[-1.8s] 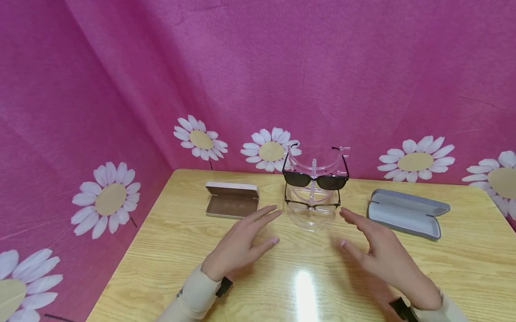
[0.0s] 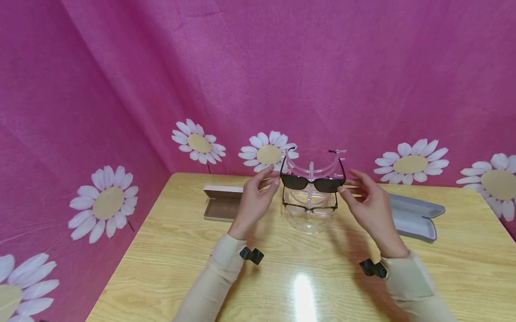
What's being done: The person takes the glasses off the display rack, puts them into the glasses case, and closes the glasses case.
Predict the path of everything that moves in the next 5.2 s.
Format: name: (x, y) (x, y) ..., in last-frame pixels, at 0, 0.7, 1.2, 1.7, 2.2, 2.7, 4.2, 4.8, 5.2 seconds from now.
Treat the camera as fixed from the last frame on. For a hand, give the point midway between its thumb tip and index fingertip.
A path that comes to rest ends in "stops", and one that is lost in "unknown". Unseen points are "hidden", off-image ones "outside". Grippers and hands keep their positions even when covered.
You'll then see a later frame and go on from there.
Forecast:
black sunglasses: (312, 182) (312, 182) (313, 184) (313, 185) (311, 190) (311, 200) (312, 238) stops
left hand: (279, 173) (284, 170) (286, 170) (285, 170) (283, 175) (283, 183) (283, 214) stops
right hand: (342, 177) (339, 171) (337, 172) (337, 173) (336, 179) (337, 188) (340, 220) (337, 223) (334, 227)

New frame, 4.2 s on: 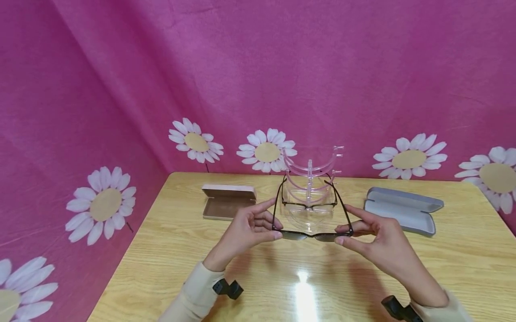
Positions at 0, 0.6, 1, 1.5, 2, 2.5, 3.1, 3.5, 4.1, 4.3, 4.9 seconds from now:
left hand: (282, 212) (282, 215) (281, 215) (280, 213) (281, 214) (281, 216) (282, 219) (282, 221) (284, 226) stops
right hand: (339, 217) (336, 220) (333, 224) (333, 227) (330, 231) (332, 232) (332, 234) (333, 234) (333, 235) (334, 234) (334, 230)

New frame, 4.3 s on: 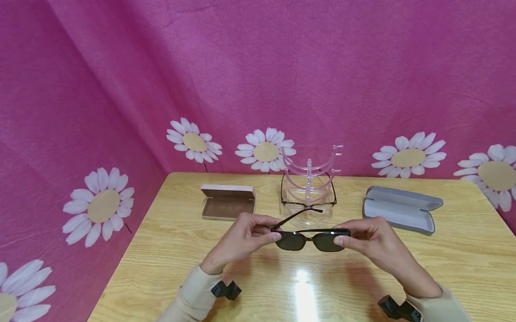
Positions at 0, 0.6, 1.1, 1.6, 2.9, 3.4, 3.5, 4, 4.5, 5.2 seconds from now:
black sunglasses: (310, 240) (307, 237) (301, 236) (290, 234) (249, 218) (231, 209) stops
left hand: (284, 227) (283, 226) (278, 225) (266, 223) (228, 208) (213, 200) stops
right hand: (333, 233) (333, 230) (331, 228) (320, 227) (279, 212) (260, 204) (258, 202) (254, 200) stops

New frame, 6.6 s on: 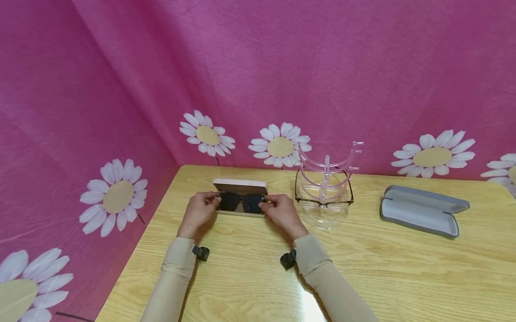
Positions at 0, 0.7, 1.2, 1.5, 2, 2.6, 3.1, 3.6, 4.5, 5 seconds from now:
left hand: (225, 194) (225, 194) (227, 198) (228, 199) (228, 198) (235, 195) (254, 198) (275, 201) (294, 192) (299, 192)
right hand: (265, 198) (263, 199) (264, 198) (264, 198) (264, 198) (268, 210) (297, 216) (332, 215) (353, 193) (348, 193)

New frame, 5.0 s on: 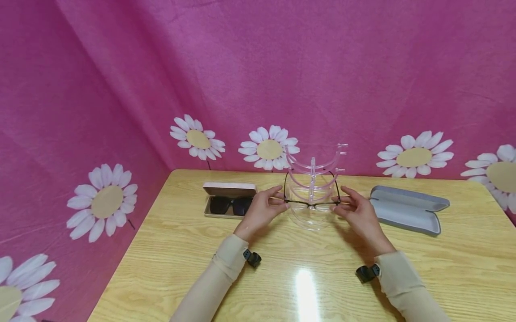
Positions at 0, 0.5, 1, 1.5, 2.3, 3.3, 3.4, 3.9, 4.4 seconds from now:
thin-framed clear eyeglasses: (312, 207) (312, 207) (314, 211) (315, 224) (316, 242) (315, 242) (315, 243) (315, 244) (328, 233)
left hand: (289, 193) (290, 194) (291, 195) (290, 202) (291, 216) (289, 222) (289, 222) (292, 233) (305, 224)
right hand: (336, 193) (336, 195) (335, 197) (336, 205) (339, 229) (336, 234) (336, 235) (336, 236) (352, 225)

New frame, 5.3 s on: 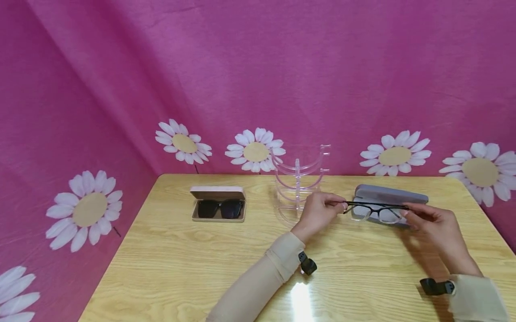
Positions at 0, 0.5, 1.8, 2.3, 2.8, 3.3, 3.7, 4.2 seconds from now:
thin-framed clear eyeglasses: (375, 212) (390, 209) stops
left hand: (346, 201) (362, 197) (361, 201) (361, 202) (357, 197) (360, 193) (358, 195) (358, 199)
right hand: (397, 206) (413, 206) (412, 208) (411, 209) (421, 204) (420, 197) (414, 199) (412, 202)

